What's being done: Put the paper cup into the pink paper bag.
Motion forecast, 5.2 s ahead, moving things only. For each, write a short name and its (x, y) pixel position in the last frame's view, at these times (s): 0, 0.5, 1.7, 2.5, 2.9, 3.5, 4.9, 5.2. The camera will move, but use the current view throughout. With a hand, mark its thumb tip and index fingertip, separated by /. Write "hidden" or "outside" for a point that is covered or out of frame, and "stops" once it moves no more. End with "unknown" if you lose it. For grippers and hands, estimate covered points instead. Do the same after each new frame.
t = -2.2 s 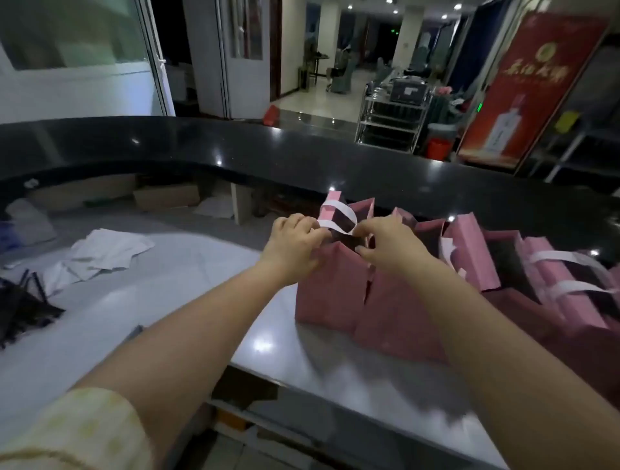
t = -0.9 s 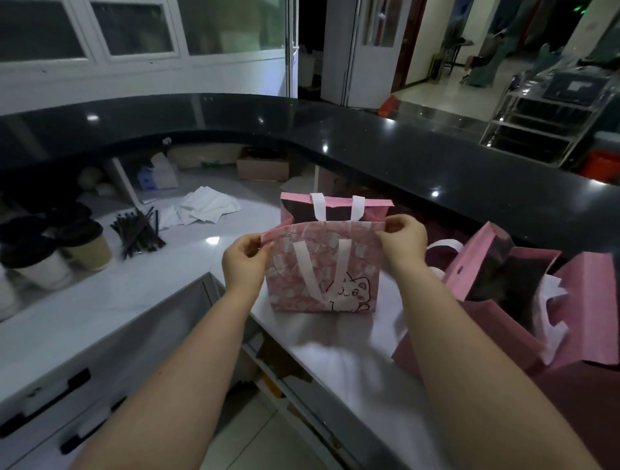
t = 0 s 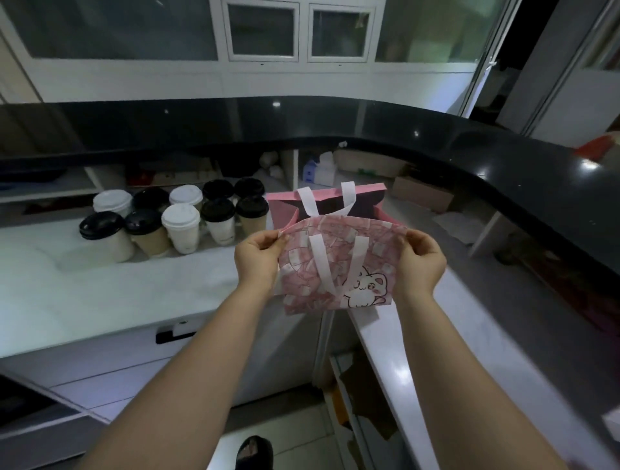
pink paper bag with cat print: (337, 254) (314, 215) (309, 214) (309, 214) (309, 214) (318, 212) (316, 211) (315, 207)
white paper cup with black lid: (220, 222) (220, 222) (212, 216) (270, 133) (323, 130) (335, 135) (295, 224) (296, 222)
left hand: (286, 238)/(283, 236) (281, 205)/(279, 198) (170, 223)/(167, 205) (246, 152)/(246, 139) (299, 169)/(298, 161) (297, 202)/(301, 156) (293, 225)/(302, 161) (299, 199)/(296, 154)
right hand: (402, 235)/(400, 233) (362, 200)/(368, 196) (205, 225)/(210, 199) (267, 137)/(271, 98) (319, 132)/(330, 91) (329, 142)/(341, 98) (288, 234)/(286, 205) (295, 225)/(288, 198)

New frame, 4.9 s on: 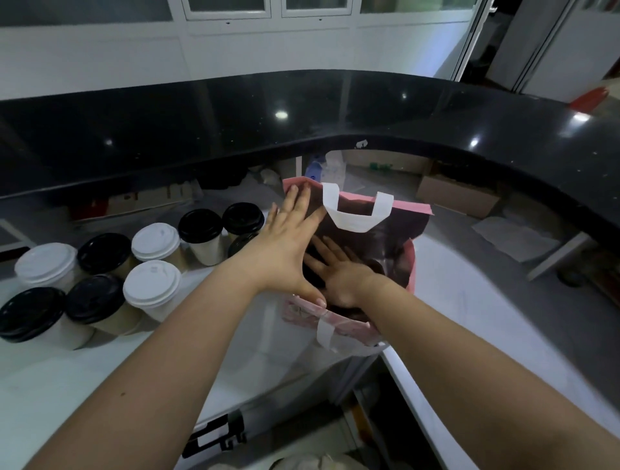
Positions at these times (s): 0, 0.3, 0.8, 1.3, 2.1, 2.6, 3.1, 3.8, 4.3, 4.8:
pink paper bag with cat print: (354, 271) (353, 267) (330, 277) (330, 277) (330, 277) (346, 279) (346, 275) (352, 269) (359, 279) (357, 277)
white paper cup with black lid: (314, 271) (318, 275) hidden hidden hidden hidden hidden hidden (338, 272) (338, 272)
white paper cup with white lid: (154, 289) (154, 289) (154, 289) (143, 297) (250, 151) (385, 207) (391, 225) (368, 267) (371, 270) (381, 274)
left hand: (325, 301)/(327, 198) (329, 260)/(317, 188) (241, 226)/(240, 200) (106, 319)/(96, 290) (218, 197)/(216, 164) (359, 244)/(363, 201) (360, 286)/(359, 197) (359, 297)/(355, 200) (360, 298)/(351, 205) (343, 244)/(337, 214)
right hand: (308, 293)/(299, 248) (321, 285)/(304, 241) (269, 218)/(253, 203) (149, 312)/(141, 267) (256, 168)/(242, 99) (386, 219)/(387, 160) (387, 249)/(376, 191) (377, 284)/(360, 231) (359, 291)/(362, 247) (401, 241)/(396, 222)

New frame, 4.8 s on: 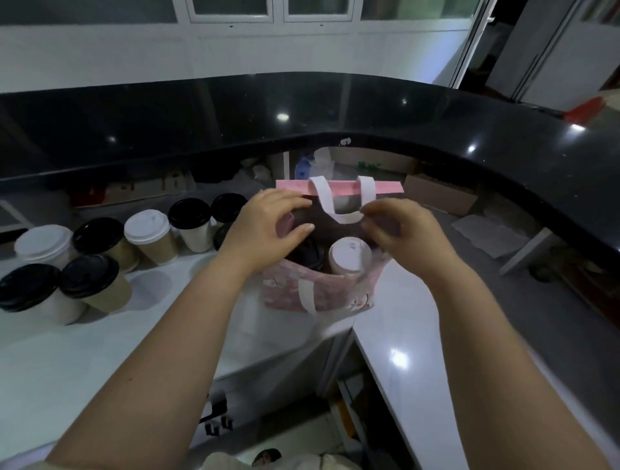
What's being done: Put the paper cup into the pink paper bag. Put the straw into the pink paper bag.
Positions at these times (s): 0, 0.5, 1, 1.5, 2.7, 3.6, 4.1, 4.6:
pink paper bag with cat print: (325, 257) (330, 261) (308, 296) (167, 325) (131, 302) stops
pair of black wrapped straws: hidden hidden hidden hidden (282, 252) (312, 234) (301, 224) (308, 220)
left hand: (312, 225)/(308, 199) (281, 269)/(274, 247) (240, 288)/(236, 294) (54, 339)/(34, 354) (260, 240)/(259, 225) (290, 260)/(288, 246) (279, 249)/(279, 233) (275, 245)/(276, 227)
right hand: (364, 224)/(361, 208) (366, 273)/(389, 228) (376, 267)/(386, 270) (234, 281)/(237, 288) (303, 227)/(296, 211) (313, 246)/(304, 242) (313, 221)/(304, 219) (305, 226)/(295, 218)

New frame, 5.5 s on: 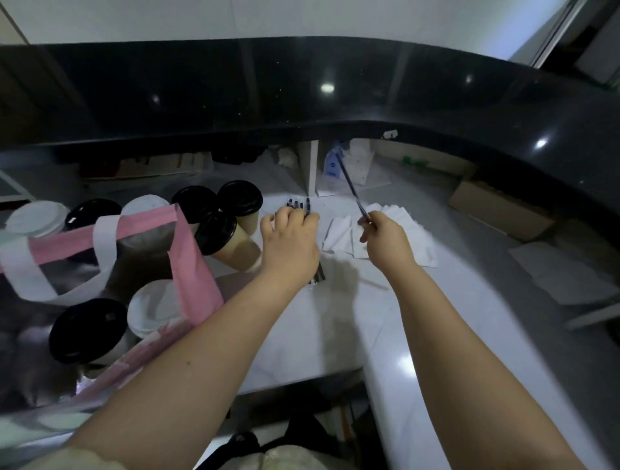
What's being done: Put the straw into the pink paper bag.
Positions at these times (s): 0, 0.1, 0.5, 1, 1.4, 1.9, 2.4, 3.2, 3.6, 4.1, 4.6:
pink paper bag with cat print: (107, 305) (107, 305) (107, 305) (141, 324) (139, 314) (136, 314) (137, 317) (137, 314) (131, 315) (100, 333) (97, 326)
pair of black wrapped straws: (356, 197) (359, 192) (290, 215) outside (35, 259) (112, 250) hidden hidden hidden hidden hidden
brown paper cup with black lid: (228, 241) (225, 244) hidden hidden hidden hidden hidden hidden hidden hidden (169, 316)
left hand: (306, 244)/(311, 220) (310, 241)/(313, 217) (213, 258)/(226, 223) outside/(3, 287) (14, 338)/outside (10, 334)/outside (1, 326)/outside outside outside (73, 354)/(79, 317) (103, 348)/(115, 339)
right hand: (374, 229)/(361, 229) (366, 226)/(355, 228) (289, 222)/(271, 211) outside (32, 280)/(18, 291) (128, 272)/(129, 255) (106, 299)/(97, 276) (145, 328)/(149, 297) (132, 315)/(139, 318) (107, 349)/(93, 346) (173, 405)/(190, 381)

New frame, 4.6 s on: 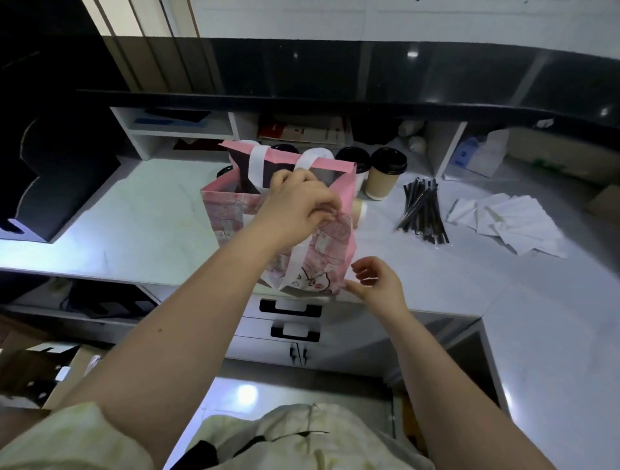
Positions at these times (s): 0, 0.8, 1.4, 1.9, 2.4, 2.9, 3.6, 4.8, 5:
left hand: (333, 212)/(341, 208) (330, 222)/(344, 212) (254, 207)/(238, 153) (232, 204)/(232, 188) (235, 200)/(232, 192) (240, 183)/(217, 159) (234, 182)/(230, 166) (247, 185)/(251, 176) (241, 186)/(243, 176)
right hand: (339, 284)/(353, 270) (323, 287)/(331, 262) (326, 216)/(343, 194) (337, 201)/(337, 195) (301, 167)/(287, 158) (315, 123)/(328, 130) (333, 176)/(330, 167) (328, 189)/(326, 175) (334, 190)/(327, 176)

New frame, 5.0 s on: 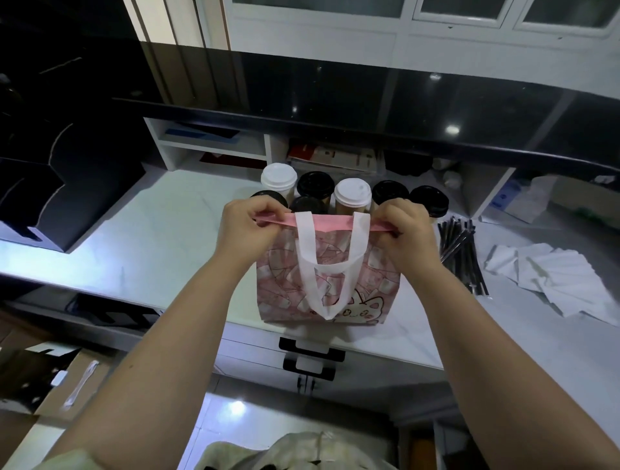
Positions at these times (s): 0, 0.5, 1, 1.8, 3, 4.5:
left hand: (282, 224)/(288, 218) (287, 230)/(284, 219) (268, 228)/(275, 222) (292, 232)/(301, 223) (259, 288)/(261, 281) (232, 279)/(234, 274)
right hand: (378, 235)/(374, 220) (382, 227)/(380, 210) (395, 232)/(388, 230) (386, 236)/(374, 226) (374, 286)/(378, 276) (381, 343)/(408, 319)

